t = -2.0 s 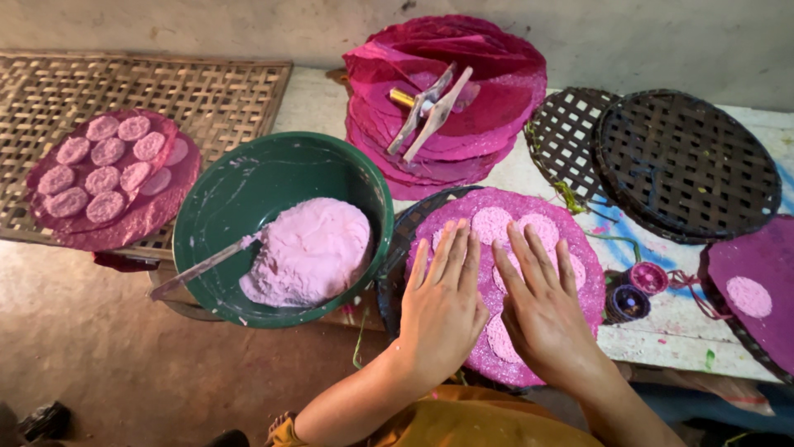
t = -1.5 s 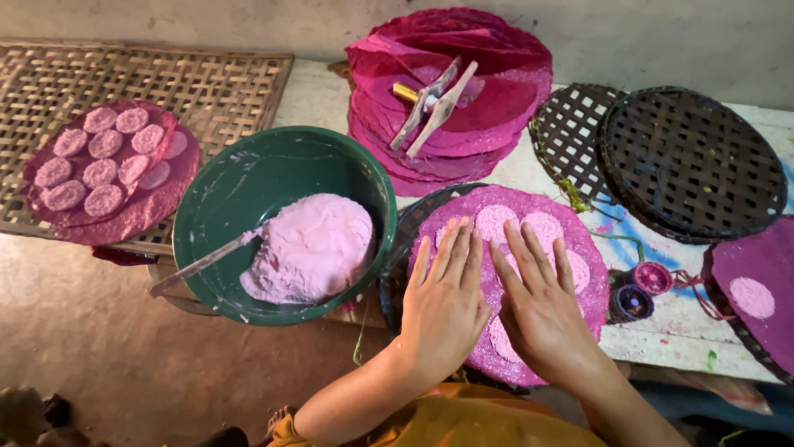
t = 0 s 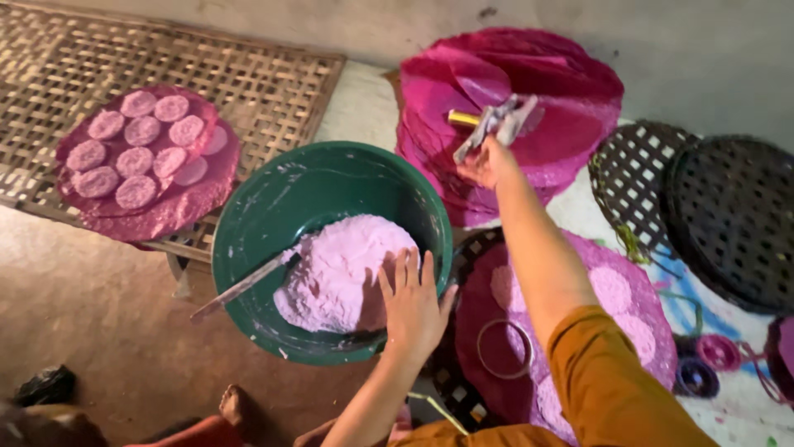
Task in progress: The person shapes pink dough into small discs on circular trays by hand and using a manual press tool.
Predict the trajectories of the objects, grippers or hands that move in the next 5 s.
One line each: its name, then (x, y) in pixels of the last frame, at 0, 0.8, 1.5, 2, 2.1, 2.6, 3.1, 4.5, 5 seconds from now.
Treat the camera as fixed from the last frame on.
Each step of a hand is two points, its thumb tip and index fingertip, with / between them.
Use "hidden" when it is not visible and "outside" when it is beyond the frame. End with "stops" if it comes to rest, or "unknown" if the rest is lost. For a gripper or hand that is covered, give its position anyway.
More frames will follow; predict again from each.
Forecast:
wooden dough press with brass nozzle: (494, 125) (708, 347) (565, 378) (530, 320) (523, 321) (550, 317) (538, 326) (624, 317) (683, 369)
white ring mould: (504, 349) (504, 349) (504, 349) (504, 349) (504, 349) (504, 349) (504, 349) (520, 344) (517, 339)
left hand: (454, 286)/(424, 253) (479, 325)/(472, 310) (459, 262)/(528, 253) (426, 231)/(443, 251) (421, 233)/(438, 253) (457, 232)/(468, 251) (448, 237)/(460, 257) (498, 346)/(502, 330) (501, 366)/(516, 308)
right hand: (482, 135)/(472, 149) (732, 419)/(666, 377) (630, 407)/(580, 430) (565, 329)/(576, 365) (552, 332)/(565, 369) (582, 334)/(583, 340) (567, 333)/(572, 360) (657, 364)/(612, 362) (695, 418)/(626, 387)

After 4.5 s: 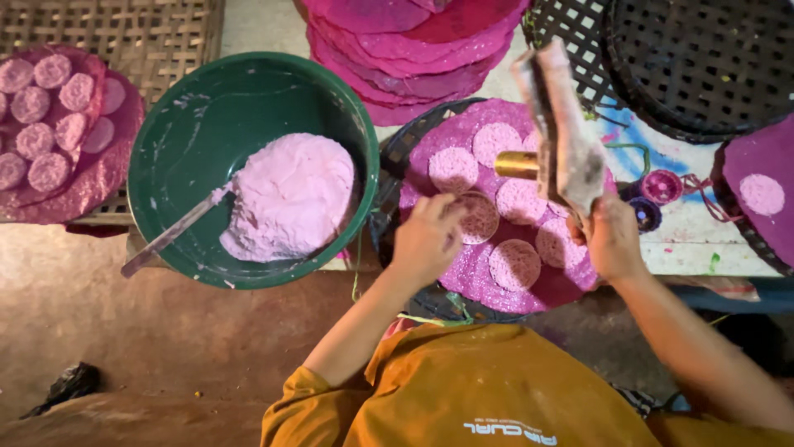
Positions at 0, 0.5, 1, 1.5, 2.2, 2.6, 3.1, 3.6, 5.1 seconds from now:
wooden dough press with brass nozzle: (564, 159) (616, 192) (663, 190) (701, 166) (505, 341) (437, 399) (149, 275) (60, 216) (76, 207)
white ring mould: (473, 217) (470, 217) (466, 207) (462, 283) (472, 283) stops
long metal spatula knife: (175, 231) (175, 231) (175, 231) (175, 231) (175, 231) (175, 231) (184, 254) (191, 271) (203, 271)
left hand: (460, 231)/(462, 216) (469, 251)/(472, 191) (468, 250)/(458, 169) (466, 319)/(447, 237) (523, 368)/(534, 297) (432, 383)/(450, 359) (102, 312)/(153, 280) (104, 233)/(90, 218) (102, 212)/(91, 208)
right hand: (608, 202)/(572, 217) (648, 241)/(588, 236) (695, 246)/(633, 214) (727, 211)/(654, 205) (592, 363)/(572, 301) (485, 435)/(494, 383) (236, 177)/(223, 182) (209, 249)/(228, 237) (261, 272)/(237, 271)

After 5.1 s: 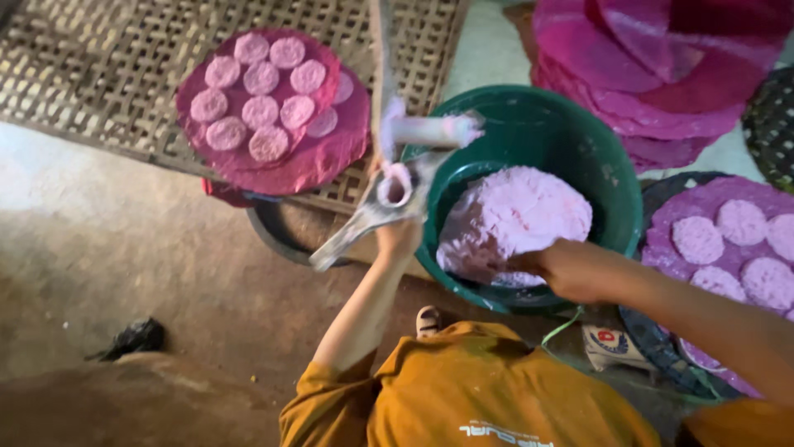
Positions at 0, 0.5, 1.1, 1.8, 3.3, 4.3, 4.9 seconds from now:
wooden dough press with brass nozzle: (395, 174) (439, 190) (447, 187) (463, 192) (424, 129) outside outside
long metal spatula knife: (509, 263) (574, 216) (577, 217) (566, 190) (501, 238) (438, 250) (438, 250)
black woven tray with green string: (732, 286) (732, 286) (732, 286) (732, 286) (732, 286) (721, 290) (765, 300)
pink liner sheet with dough discs: (747, 276) (747, 276) (747, 276) (747, 276) (747, 276) (729, 282) (781, 296)
left hand: (419, 184)/(403, 178) (466, 197)/(432, 142) (473, 214)/(458, 167) (478, 225)/(469, 149) (443, 141)/(435, 119) (772, 392)/(778, 371) outside
right hand: (541, 276)/(503, 269) (608, 219)/(580, 223) (616, 237)/(586, 207) (624, 223)/(586, 193) (528, 264)/(518, 238) outside outside

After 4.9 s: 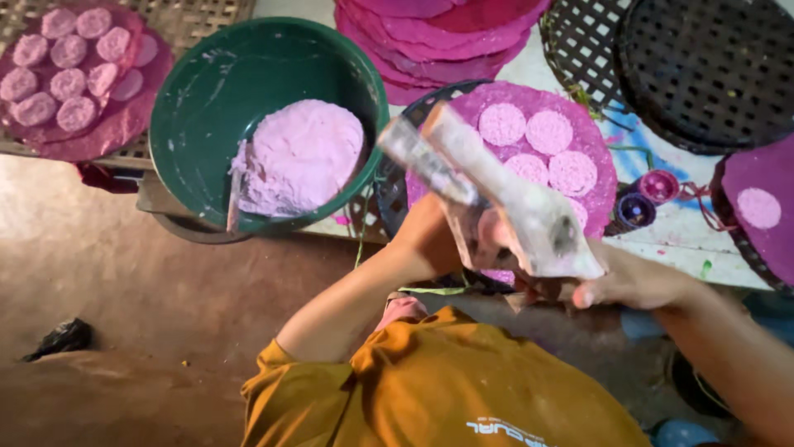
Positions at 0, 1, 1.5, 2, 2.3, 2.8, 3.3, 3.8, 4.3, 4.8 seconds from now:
wooden dough press with brass nozzle: (515, 223) (688, 176) (544, 174) (515, 113) (496, 126) (494, 121) (507, 126) (523, 99) (747, 125) (777, 68)
white ring mould: (481, 188) (481, 188) (481, 188) (481, 188) (481, 188) (481, 188) (481, 188) (481, 188) (488, 197) (454, 115)
black woven tray with green string: (494, 186) (531, 170) (542, 162) stops
pink liner sheet with dough discs: (512, 181) (549, 176) (557, 164) stops
left hand: (491, 242)/(494, 212) (427, 169)/(422, 150) (438, 81)/(512, 64) (422, 84)/(441, 71) (412, 93)/(424, 89) (416, 73)/(430, 77) (428, 80)/(443, 87) (433, 66)/(467, 68) (490, 230)/(485, 161) (467, 143)/(434, 84)
right hand: (575, 303)/(524, 254) (654, 273)/(632, 229) (617, 217)/(546, 246) (563, 156)/(561, 211) (540, 165)/(540, 219) (531, 167)/(529, 194) (540, 168)/(545, 207) (576, 164)/(554, 178) (779, 212)/(692, 191) (731, 116)/(770, 119)

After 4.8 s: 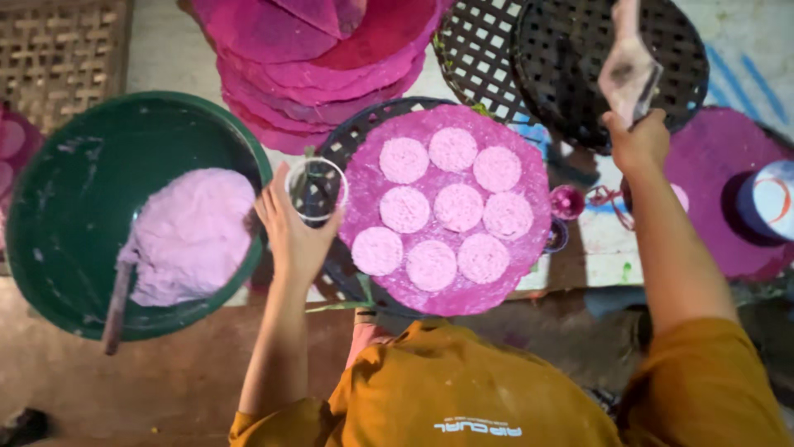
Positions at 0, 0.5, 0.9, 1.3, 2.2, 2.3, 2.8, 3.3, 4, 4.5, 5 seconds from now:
wooden dough press with brass nozzle: (630, 77) (605, 102) stops
white ring mould: (315, 189) (261, 217) (263, 207) (267, 202) (356, 121) stops
black woven tray with green string: (428, 209) (428, 209) (428, 209) (428, 209) (428, 209) (428, 209) (433, 207) (426, 202) (421, 207) (409, 210) (421, 207)
small pink cup: (566, 201) (552, 203) (589, 191) (344, 200) (610, 191) (611, 192) (572, 167) (527, 123) (477, 119) (458, 140) (498, 289)
small blue cup: hidden hidden (578, 195) (584, 193) (597, 189) (598, 192) (558, 169) (517, 125) (468, 121) stops
left hand: (339, 210)/(281, 165) (299, 232)/(219, 203) (300, 228)/(217, 194) (298, 226)/(222, 181) (369, 170)/(356, 167) (369, 170)/(358, 167) (349, 160)/(344, 161) (347, 161)/(337, 157) (324, 181)/(320, 162) (316, 202)/(314, 198) (320, 199)/(328, 181)
right hand: (608, 119)/(643, 116) (560, 228)/(544, 191) (575, 216)/(579, 177) (355, 223)/(353, 185) (587, 197)/(612, 172) (589, 198)/(613, 174) (548, 182)/(572, 148) (508, 138)/(529, 107) (469, 142)/(481, 99) (454, 172)/(465, 125) (524, 249)/(541, 214)

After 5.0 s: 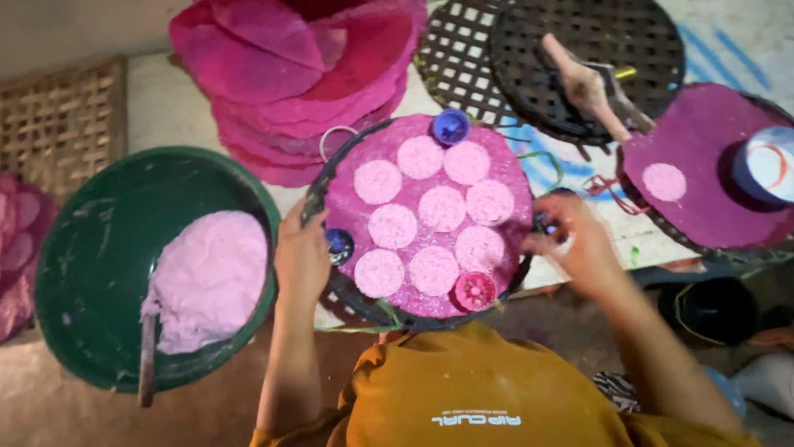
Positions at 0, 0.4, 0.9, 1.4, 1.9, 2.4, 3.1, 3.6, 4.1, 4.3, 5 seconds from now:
wooden dough press with brass nozzle: (592, 87) (602, 80) (549, 154) (562, 159) (562, 159) (562, 159) (562, 159) hidden hidden hidden hidden
white ring mould: (340, 144) (340, 144) (340, 144) (340, 144) (340, 144) (340, 144) (340, 144) (340, 144) (340, 144) (340, 144) (300, 104)
black woven tray with green string: (419, 223) (455, 227) (455, 227) (455, 227) (455, 227) (455, 227) hidden hidden hidden hidden hidden
round black woven tray: (588, 65) (588, 65) (588, 65) (609, 36) (649, 17) (618, 136) (466, 225) (429, 239) stops
plain pink liner sheet: (254, 52) (254, 52) (254, 52) (254, 52) (259, 71) (330, 27) (427, 195) (424, 226) (436, 228) (429, 234) (396, 246)
left hand: (321, 230)/(326, 211) (327, 294)/(324, 285) (352, 324)/(344, 319) (349, 276)/(346, 263) (309, 127)/(301, 110) (286, 48)/(291, 33) (477, 250)/(516, 227) (470, 322)/(501, 300) (446, 340)/(467, 324) (456, 353)/(462, 339) (348, 310)/(355, 294)
right hand: (530, 246)/(540, 209) (603, 120)/(645, 80) (562, 186)/(565, 147) (634, 88)/(622, 99) (721, 72)/(706, 54) (709, 226)/(708, 206) (568, 255)/(558, 241) (490, 156)/(490, 132) (435, 133)/(434, 123) (419, 127)/(416, 120) (309, 99)/(305, 98)

